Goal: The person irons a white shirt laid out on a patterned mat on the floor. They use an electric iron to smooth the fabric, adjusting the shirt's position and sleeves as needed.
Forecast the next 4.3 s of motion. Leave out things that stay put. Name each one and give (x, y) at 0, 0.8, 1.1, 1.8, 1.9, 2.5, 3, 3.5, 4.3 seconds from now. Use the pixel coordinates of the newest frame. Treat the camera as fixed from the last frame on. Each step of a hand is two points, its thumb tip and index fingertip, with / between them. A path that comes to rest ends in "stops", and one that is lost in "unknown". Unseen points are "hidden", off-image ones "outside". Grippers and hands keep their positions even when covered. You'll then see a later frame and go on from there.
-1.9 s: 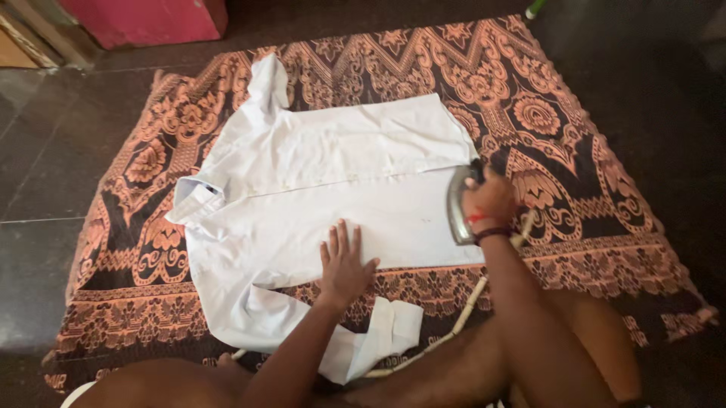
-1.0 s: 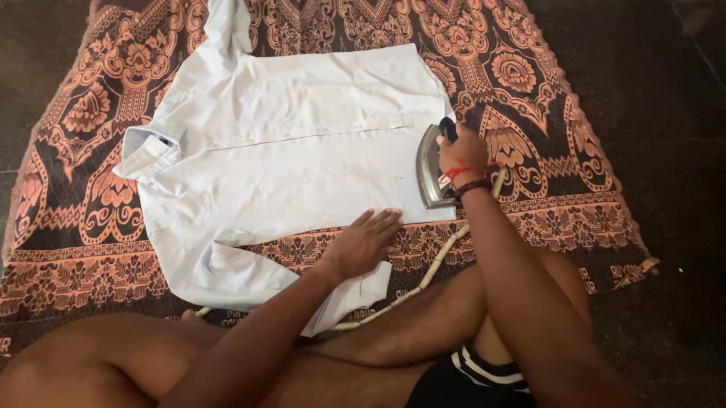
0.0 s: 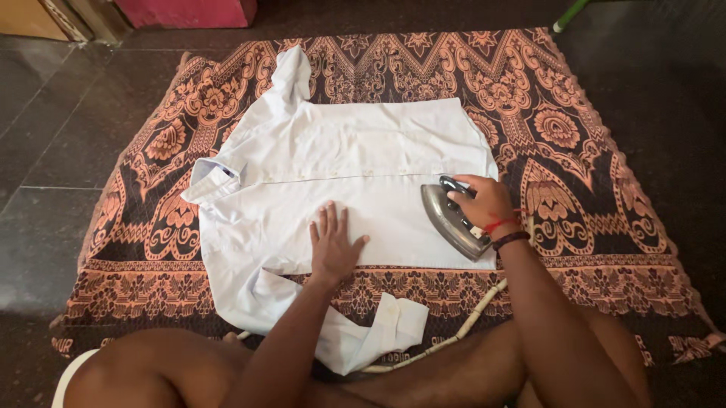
metal electric iron with black handle: (456, 216) (437, 208) (430, 217) (474, 210) (469, 211) (430, 214) (418, 215) (401, 218) (425, 243)
left hand: (367, 235)/(341, 205) (369, 236)/(339, 205) (369, 236)/(339, 204) (370, 238)/(342, 206) (370, 237)/(342, 207) (291, 251)/(280, 240) (228, 246)/(214, 257) (225, 253)/(208, 259) (221, 253)/(198, 241)
right hand: (451, 192)/(456, 176) (433, 182)/(440, 170) (424, 203)/(422, 185) (475, 185)/(484, 169) (466, 191)/(471, 173) (425, 191)/(430, 185) (404, 194)/(416, 188) (386, 196)/(401, 196) (476, 198)/(470, 190)

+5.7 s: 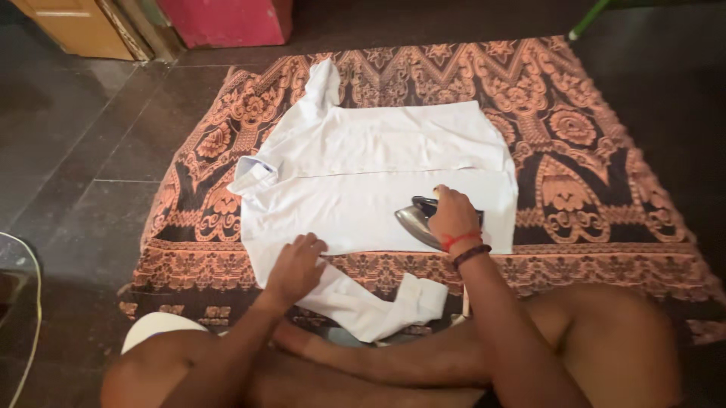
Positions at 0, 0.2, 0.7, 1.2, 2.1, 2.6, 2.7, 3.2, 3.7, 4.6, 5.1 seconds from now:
metal electric iron with black handle: (436, 222) (427, 220) (471, 201) (448, 207) (417, 191) (393, 196) (392, 191) (368, 215) (369, 189) (419, 209) (464, 206)
left hand: (320, 266)/(320, 254) (320, 268)/(315, 238) (308, 271)/(299, 252) (304, 267)/(312, 248) (248, 224)/(230, 232) (251, 232)/(237, 239) (253, 231)/(238, 239) (258, 234)/(240, 248) (258, 234)/(240, 247) (256, 235)/(239, 251) (239, 221)/(213, 211)
right hand: (439, 208)/(436, 193) (428, 209)/(426, 192) (480, 180)/(490, 160) (446, 191)/(446, 168) (417, 170)/(418, 152) (389, 176)/(389, 157) (391, 170)/(394, 151) (364, 202)/(356, 184) (364, 170)/(363, 153) (419, 192)/(421, 173) (468, 184)/(479, 171)

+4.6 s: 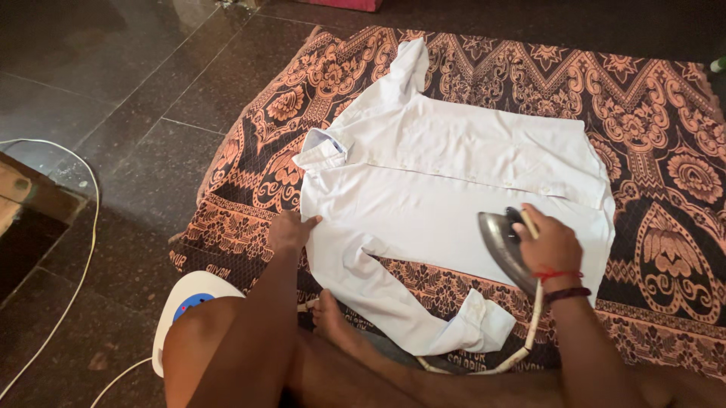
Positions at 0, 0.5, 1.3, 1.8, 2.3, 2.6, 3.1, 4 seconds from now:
metal electric iron with black handle: (508, 244) (558, 252) (499, 262) (471, 264) (488, 262) (532, 250) (518, 250) (455, 221)
left hand: (321, 220)/(301, 231) (309, 202)/(287, 186) (406, 268)/(403, 266) (385, 249)/(384, 257) (380, 251)/(382, 254) (380, 253)/(383, 255) (380, 249)/(381, 254) (321, 206)/(297, 197)
right hand: (516, 225)/(523, 204) (573, 230)/(590, 218) (499, 249)/(500, 220) (468, 251)/(467, 225) (486, 247)/(493, 217) (537, 227)/(558, 213) (524, 230)/(532, 208) (458, 198)/(464, 182)

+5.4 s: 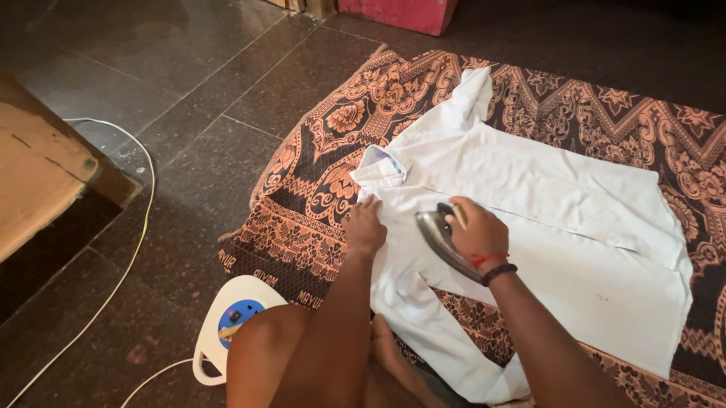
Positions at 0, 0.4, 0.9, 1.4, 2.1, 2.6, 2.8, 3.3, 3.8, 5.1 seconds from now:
metal electric iron with black handle: (448, 239) (447, 229) (420, 226) (414, 240) (416, 251) (419, 252) (431, 251) (499, 235) (534, 266) (657, 307)
left hand: (376, 221)/(380, 200) (371, 226)/(373, 201) (343, 209)/(341, 201) (346, 209)/(339, 205) (347, 209)/(342, 205) (351, 217)/(349, 208) (353, 219)/(355, 212) (353, 220)/(354, 210) (377, 212)/(378, 196) (474, 328)/(482, 286)
right hand: (448, 217)/(452, 201) (450, 204)/(459, 191) (420, 208)/(424, 192) (416, 225)/(414, 207) (418, 238)/(417, 220) (421, 239)/(423, 220) (433, 235)/(438, 217) (507, 210)/(520, 199) (543, 243)/(557, 231) (681, 285)/(702, 276)

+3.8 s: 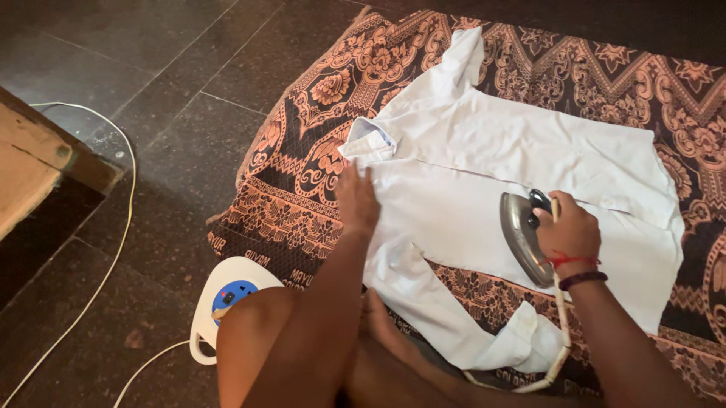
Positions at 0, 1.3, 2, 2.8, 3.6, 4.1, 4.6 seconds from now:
metal electric iron with black handle: (528, 235) (650, 270) (605, 285) (580, 302) (612, 299) (578, 289) (544, 272)
white long-sleeved shirt: (506, 185) (506, 185) (506, 185) (535, 205) (570, 215) (570, 215) (551, 201)
left hand: (367, 186)/(368, 170) (467, 298)/(475, 257) (484, 304)/(502, 285) (482, 275)/(481, 275) (464, 274)/(464, 267) (342, 265)/(328, 274) (361, 267)/(341, 259)
right hand: (537, 211)/(551, 198) (674, 248)/(696, 237) (602, 266)/(606, 251) (575, 284)/(572, 269) (615, 272)/(619, 263) (575, 266)/(580, 255) (540, 244)/(550, 240)

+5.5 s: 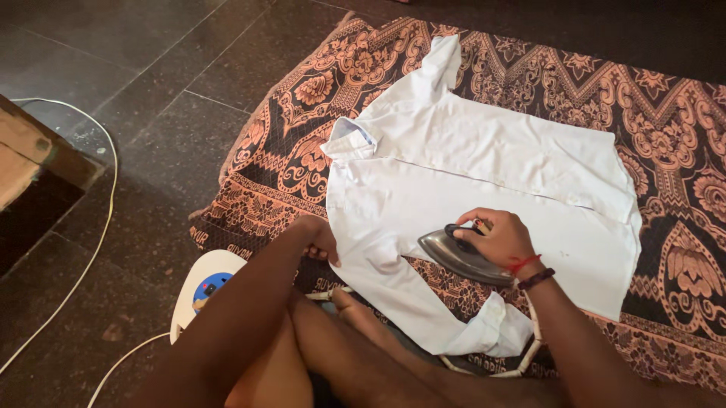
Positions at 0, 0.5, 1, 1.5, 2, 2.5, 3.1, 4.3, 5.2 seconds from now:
metal electric iron with black handle: (463, 253) (427, 234) (397, 228) (381, 219) (374, 220) (372, 211) (369, 210) (382, 194) (370, 204)
white long-sleeved shirt: (474, 186) (477, 184) (475, 179) (471, 176) (477, 174) (471, 169) (466, 173) (456, 175) (471, 173)
left hand: (338, 268)/(322, 252) (337, 270)/(321, 269) (339, 272)/(315, 269) (345, 267)/(309, 261) (330, 190)/(315, 201) (348, 164)/(338, 141) (357, 152)/(357, 131) (346, 136)/(339, 124) (325, 187)/(319, 199)
right hand: (456, 232)/(460, 225) (418, 209)/(425, 203) (388, 213)/(394, 205) (375, 197)/(384, 191) (369, 207)/(375, 199) (369, 196)/(379, 189) (368, 194)/(377, 188) (380, 166)/(392, 165) (363, 187)/(372, 180)

